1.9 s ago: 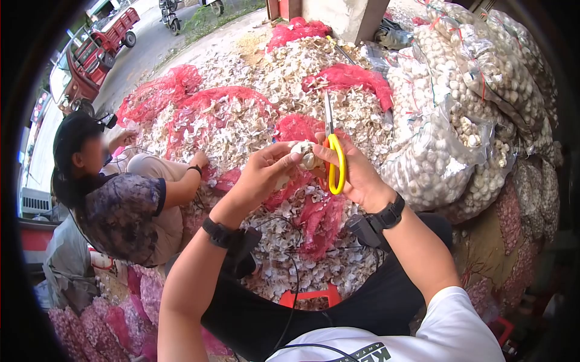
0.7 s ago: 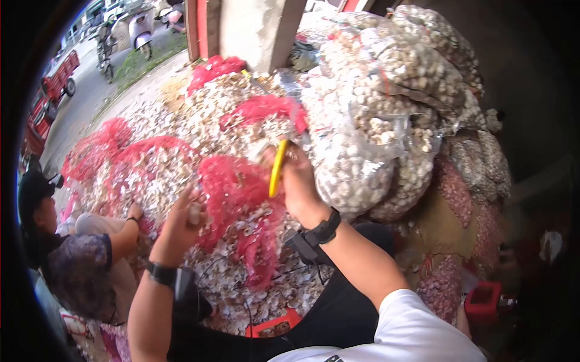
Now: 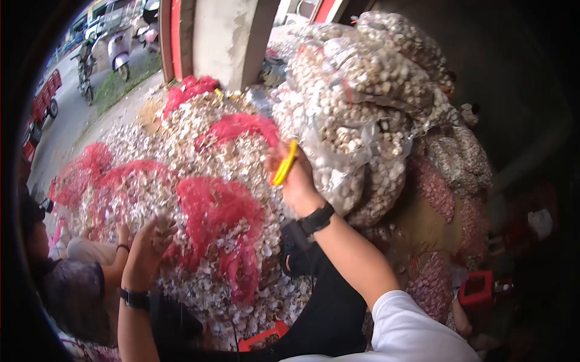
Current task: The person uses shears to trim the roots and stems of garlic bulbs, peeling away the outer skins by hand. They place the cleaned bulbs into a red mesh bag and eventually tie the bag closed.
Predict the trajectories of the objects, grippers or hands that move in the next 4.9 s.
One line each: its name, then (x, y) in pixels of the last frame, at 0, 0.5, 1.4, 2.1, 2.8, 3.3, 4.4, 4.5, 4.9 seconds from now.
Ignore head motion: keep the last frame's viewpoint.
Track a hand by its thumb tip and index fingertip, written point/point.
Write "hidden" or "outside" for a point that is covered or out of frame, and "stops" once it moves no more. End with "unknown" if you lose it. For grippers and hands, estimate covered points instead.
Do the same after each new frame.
yellow-handled shears: (285, 163) (207, 221) (212, 221) (222, 207) (225, 205) (214, 225) (215, 223) (215, 218) (218, 218)
white garlic bulb: (163, 226) (155, 217) (171, 220) (175, 221) (177, 220) (148, 206) (151, 221) stops
left hand: (153, 221)/(164, 216) (156, 225)/(153, 205) (157, 215)/(175, 220) (165, 223)/(170, 209) (177, 229)/(175, 208) (151, 214)/(144, 197) (150, 210)/(160, 214) (148, 210)/(163, 219) (158, 219)/(158, 215)
right hand: (284, 145)/(282, 144) (178, 235)/(176, 213) (179, 233)/(185, 214) (186, 217)/(186, 208) (186, 220)/(187, 204) (183, 242)/(185, 214) (195, 230)/(200, 219) (195, 227)/(201, 217) (205, 225)/(213, 212)

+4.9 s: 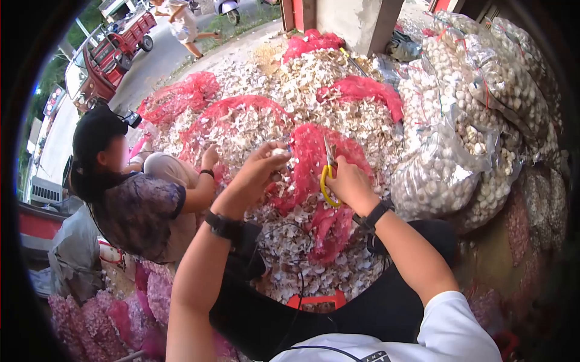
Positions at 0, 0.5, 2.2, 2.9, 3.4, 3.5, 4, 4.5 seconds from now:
yellow-handled shears: (329, 172) (320, 213) stops
white garlic bulb: (278, 155) (286, 168) hidden hidden hidden hidden hidden hidden
left hand: (287, 153)/(286, 149) (290, 153)/(296, 159) (274, 185)/(281, 168) (258, 180)/(262, 164) (269, 174)/(269, 163) (270, 174)/(269, 169) (277, 172)/(272, 171) (271, 162)/(270, 160)
right hand: (329, 175)/(341, 164) (325, 169)/(328, 154) (261, 179)/(218, 217) (219, 202)/(130, 293) (337, 101)/(307, 114) (382, 92)/(357, 96) (379, 112)/(360, 117) (365, 111)/(349, 118)

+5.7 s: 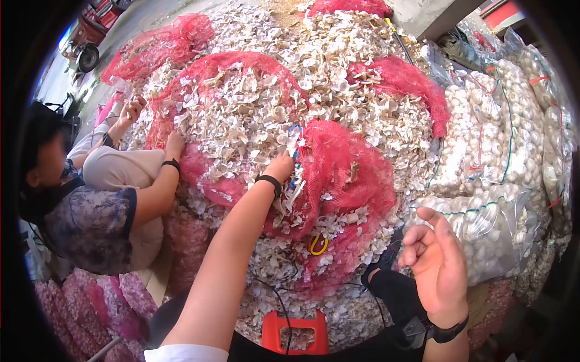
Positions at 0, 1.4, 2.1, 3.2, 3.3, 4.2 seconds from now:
handful of garlic skins and scraps: hidden hidden hidden (325, 191) (350, 235) (336, 283)
left hand: (288, 164)/(289, 162) (274, 160)/(268, 158) (285, 174)/(284, 174) (341, 167)/(345, 168) (368, 204)/(380, 210) (342, 261)/(358, 270)
right hand: (448, 219)/(420, 212) (450, 229)/(426, 220) (435, 224)/(414, 218) (457, 252)/(445, 240) (430, 262)/(425, 240) (370, 287)/(366, 265)

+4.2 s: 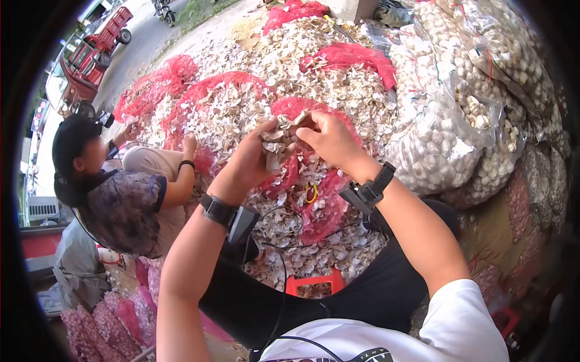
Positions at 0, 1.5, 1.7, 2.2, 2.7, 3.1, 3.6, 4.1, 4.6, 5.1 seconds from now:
handful of garlic skins and scraps: (278, 139) (263, 121) (264, 118) (262, 119) (261, 122) (267, 123) (263, 123) (270, 132) (274, 139) (266, 129)
left hand: (274, 121)/(287, 127) (280, 121)/(284, 110) (286, 124)/(286, 109) (289, 130)/(286, 118) (286, 127)/(288, 125) (286, 137)/(289, 133) (278, 126)/(281, 121) (267, 110)/(280, 114) (277, 118)/(288, 125) (258, 113)/(281, 105)
right hand: (297, 133)/(295, 128) (302, 121)/(300, 119) (299, 121)/(298, 115) (299, 124)/(297, 115) (295, 130)/(301, 127) (298, 137)/(303, 139) (298, 116)/(300, 108) (309, 110)/(298, 115) (290, 118)/(288, 122) (289, 131)/(288, 120)

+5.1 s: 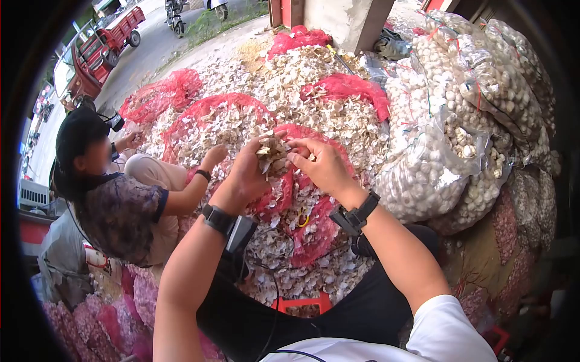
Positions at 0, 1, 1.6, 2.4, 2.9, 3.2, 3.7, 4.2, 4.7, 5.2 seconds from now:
small garlic cloves: hidden (306, 161) (313, 153) hidden hidden hidden (318, 155) (319, 155) hidden hidden
left hand: (266, 137)/(287, 132) (273, 148)/(282, 136) (286, 145)/(293, 140) (291, 155)/(290, 148) (288, 151)/(289, 145) (287, 149)/(294, 146) (271, 139)/(287, 132) (279, 140)/(287, 134) (283, 141)/(292, 144) (290, 149)/(292, 155)
right hand: (293, 156)/(293, 147) (289, 160)/(286, 145) (296, 151)/(299, 141) (300, 146)/(299, 148) (295, 149)/(296, 138) (299, 146)/(296, 143) (313, 137)/(309, 132) (312, 136)/(308, 129) (299, 144)/(296, 142) (299, 145)/(296, 149)

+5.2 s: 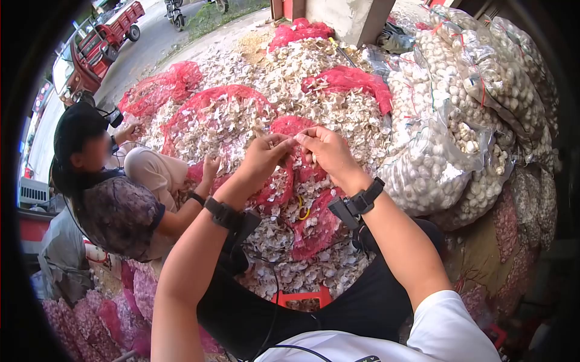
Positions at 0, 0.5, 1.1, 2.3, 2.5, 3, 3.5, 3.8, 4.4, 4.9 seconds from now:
handful of garlic skins and scraps: (270, 142) (270, 142) hidden (268, 157) hidden hidden hidden hidden hidden hidden
small garlic cloves: hidden hidden hidden (319, 155) (320, 152) (321, 149) (339, 139) (431, 141) hidden hidden
left hand: (292, 140)/(294, 146) (291, 147)/(293, 151) (289, 145)/(291, 149) (270, 125)/(268, 116) (269, 134)/(264, 122) (267, 134)/(277, 131) (268, 126)/(274, 131) (266, 125)/(271, 133) (263, 128)/(265, 141) (231, 152)/(232, 146)
right hand: (301, 136)/(297, 140) (298, 141)/(295, 143) (297, 140)/(293, 142) (305, 131)/(303, 139) (308, 130)/(306, 140) (313, 128)/(310, 137) (332, 118)/(330, 123) (439, 122)/(434, 130) (461, 138)/(453, 133) (301, 204)/(299, 202)

